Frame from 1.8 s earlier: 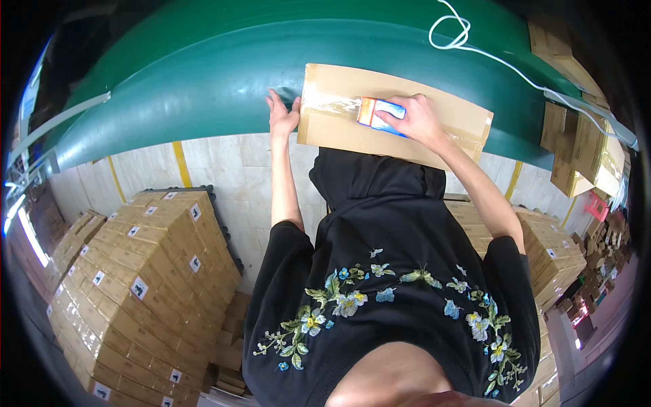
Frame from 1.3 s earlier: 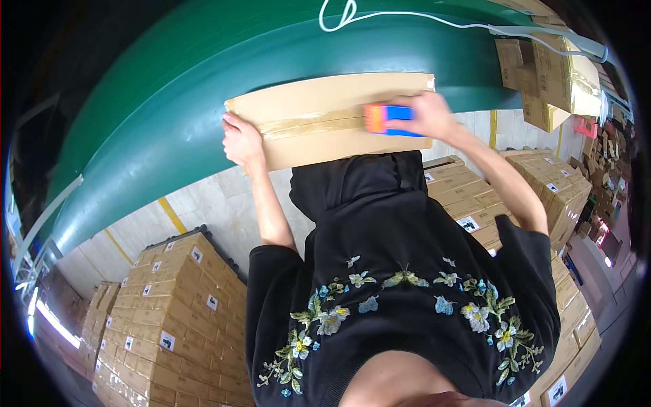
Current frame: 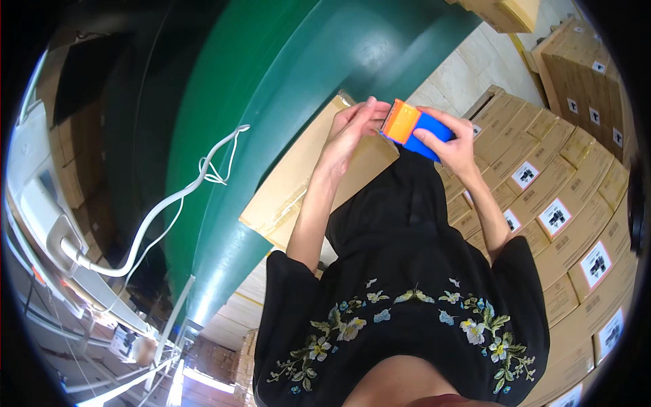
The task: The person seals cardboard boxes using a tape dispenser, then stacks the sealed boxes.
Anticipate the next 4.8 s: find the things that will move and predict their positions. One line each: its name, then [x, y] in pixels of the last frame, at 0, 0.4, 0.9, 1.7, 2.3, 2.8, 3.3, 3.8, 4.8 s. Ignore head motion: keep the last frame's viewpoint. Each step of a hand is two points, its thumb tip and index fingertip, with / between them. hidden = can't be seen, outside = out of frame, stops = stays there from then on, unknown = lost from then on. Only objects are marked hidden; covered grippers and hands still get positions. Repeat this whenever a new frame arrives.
blue and orange tape dispenser: [415, 129] [400, 166] [411, 172] [409, 172] [397, 146] [411, 120] [435, 115] [403, 186] [378, 187]
long cardboard box: [313, 175] [313, 175] [313, 175] [334, 172] [311, 163] [303, 162] [318, 136] [357, 97] [357, 97]
left hand: [374, 101]/[381, 103] [373, 130]/[372, 120] [328, 84]/[320, 63] [333, 89]/[335, 83] [378, 107]/[368, 97] [223, 183]/[219, 181] [252, 196]/[266, 176] [303, 150]/[297, 142] [287, 125]/[278, 120]
right hand: [418, 132]/[422, 111] [401, 169]/[411, 150] [413, 174]/[422, 162] [411, 174]/[418, 165] [377, 146]/[379, 137] [384, 130]/[386, 123] [413, 111]/[429, 106] [408, 191]/[416, 170] [378, 186]/[385, 174]

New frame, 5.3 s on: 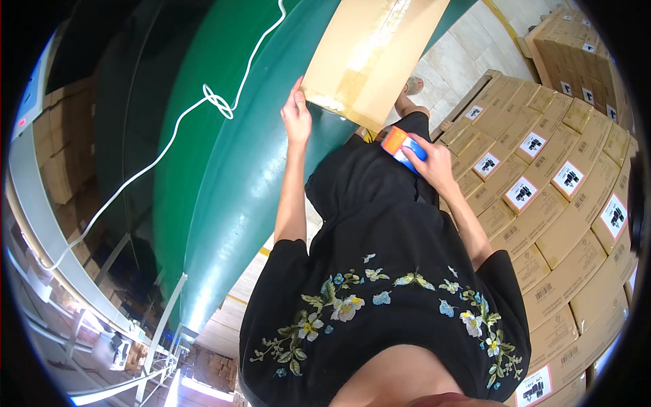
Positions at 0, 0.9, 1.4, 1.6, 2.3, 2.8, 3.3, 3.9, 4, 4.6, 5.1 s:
blue and orange tape dispenser: [404, 149] outside outside [331, 46] [425, 44] [449, 47] [443, 17] [377, 75] [374, 82] [336, 68] [306, 154]
long cardboard box: [371, 53] [376, 37] [370, 51] [303, 115] [219, 224] stops
long cardboard box: outside outside outside outside outside outside outside [320, 140] [318, 139] [313, 134] [313, 130]
left hand: [303, 89]/[303, 80] [345, 132]/[363, 123] [314, 150]/[336, 139] [278, 221]/[284, 208] [280, 96]/[254, 96] outside [318, 101]/[313, 97] [326, 216]/[312, 207] [326, 210]/[301, 199] [303, 171]/[265, 201] [269, 179]/[274, 183]
right hand: [403, 148]/[409, 137] outside outside [319, 26]/[330, 34] [425, 26]/[425, 42] [458, 32]/[447, 40] outside/[443, 8] [354, 63]/[359, 61] [351, 69]/[358, 68] [309, 63]/[317, 73] [303, 148]/[297, 139]

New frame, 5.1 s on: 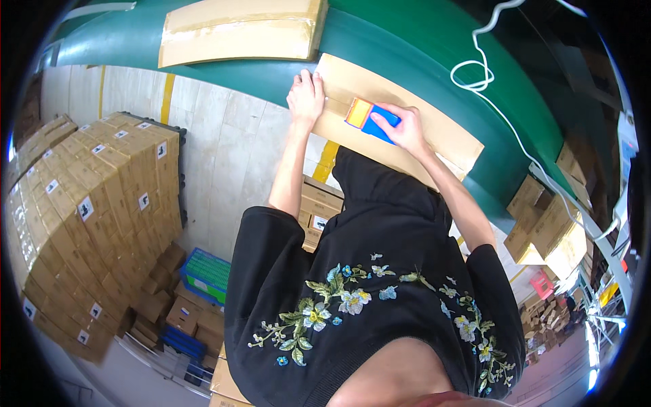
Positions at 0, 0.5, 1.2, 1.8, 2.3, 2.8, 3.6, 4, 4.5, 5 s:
blue and orange tape dispenser: [371, 119] [379, 128] [397, 137] [431, 157] [458, 175] [481, 198] [452, 203] [447, 197] [449, 176] [427, 196]
long cardboard box: [395, 122] [388, 120] [389, 124] [382, 126] [418, 129] [439, 144] [439, 144] [439, 144] [439, 144] [434, 149]
left hand: [320, 76]/[312, 79] [359, 107]/[360, 107] [308, 84]/[305, 83] [296, 65]/[291, 86] [451, 142]/[457, 123] [485, 156]/[479, 153] [456, 171]/[447, 176] [470, 123]/[468, 125] [470, 103]/[475, 95] [470, 120]/[463, 112]
right hand: [381, 117]/[384, 108] [383, 126]/[386, 112] [400, 138]/[407, 126] [433, 164]/[440, 151] [452, 164]/[459, 165] [484, 201]/[486, 195] [454, 207]/[461, 200] [449, 201]/[453, 199] [452, 180]/[453, 179] [430, 199]/[432, 199]

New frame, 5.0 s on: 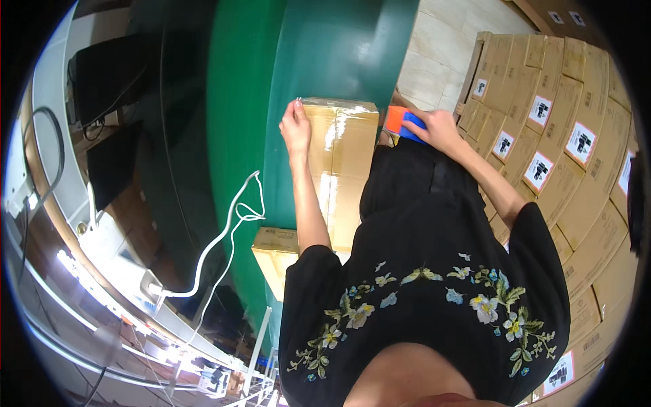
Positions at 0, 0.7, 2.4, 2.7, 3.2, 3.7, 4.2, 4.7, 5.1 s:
blue and orange tape dispenser: [406, 124] [397, 87] [396, 184] [379, 199] [379, 196] [378, 193] [399, 196] [395, 175] [420, 145]
long cardboard box: [336, 173] [330, 177] [343, 117] [343, 117] [343, 117] [343, 117] [340, 126] [349, 113] [363, 98]
left hand: [300, 102]/[299, 101] [361, 98]/[351, 93] [345, 163]/[346, 155] [360, 181]/[363, 176] [299, 171]/[298, 170] [290, 167]/[274, 159] [299, 168]/[297, 162] [302, 173]/[295, 162] [341, 196]/[346, 185]
right hand: [407, 123]/[412, 111] [379, 107]/[377, 99] [402, 186]/[401, 163] [380, 202]/[379, 183] [382, 198]/[385, 183] [378, 195]/[382, 180] [397, 195]/[400, 180] [388, 172]/[400, 168] [412, 138]/[424, 130]

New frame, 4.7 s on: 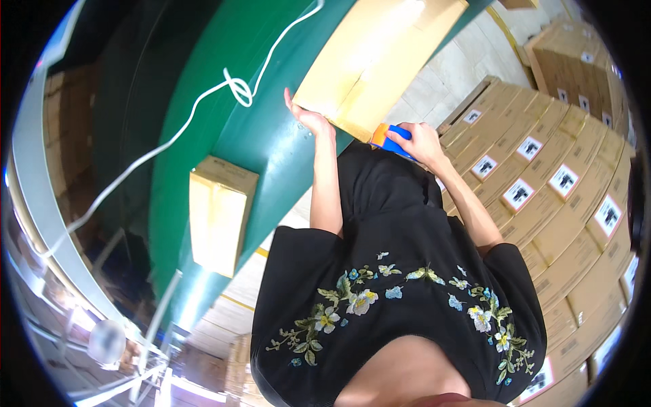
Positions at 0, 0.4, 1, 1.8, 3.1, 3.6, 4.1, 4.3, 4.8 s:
blue and orange tape dispenser: [394, 140] [428, 123] outside outside [377, 102] [465, 79] [487, 64] [488, 58] [437, 22]
long cardboard box: [374, 61] [392, 57] [375, 55] [373, 50] [227, 258] [222, 253] stops
long cardboard box: hidden hidden hidden hidden outside outside outside outside [326, 55]
left hand: [291, 100]/[285, 90] [321, 145]/[326, 139] [343, 145]/[361, 134] [319, 114]/[322, 117] [218, 231]/[206, 230] outside outside outside [348, 165]/[346, 161]
right hand: [391, 133]/[400, 137] [424, 112]/[436, 112] outside outside [370, 67]/[370, 81] [479, 60]/[465, 64] [499, 51]/[488, 54] [498, 41]/[486, 43] outside/[428, 8]

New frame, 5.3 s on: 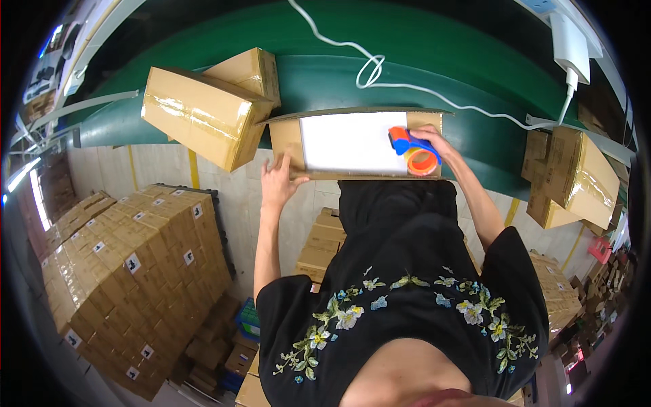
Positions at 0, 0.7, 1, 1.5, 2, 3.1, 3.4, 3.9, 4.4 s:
blue and orange tape dispenser: [415, 151] [430, 139] [400, 143] [360, 143] [401, 152] [458, 161] [478, 165] [482, 168] [473, 191]
long cardboard box: [358, 144] [386, 143] [392, 140] [379, 136] [379, 136] [386, 143] [400, 142] [409, 142] [421, 134]
left hand: [309, 180]/[292, 145] [337, 148]/[308, 133] [307, 117]/[309, 121] [328, 129]/[335, 131] [312, 129]/[313, 130] [299, 111]/[301, 120] [341, 113]/[328, 99] [469, 132]/[468, 121] [471, 167]/[468, 166]
right hand: [416, 132]/[414, 136] [426, 118]/[416, 127] [397, 128]/[395, 129] [361, 137]/[359, 128] [400, 148]/[403, 137] [456, 169]/[461, 150] [476, 167]/[482, 156] [482, 166]/[488, 167] [477, 190]/[480, 185]

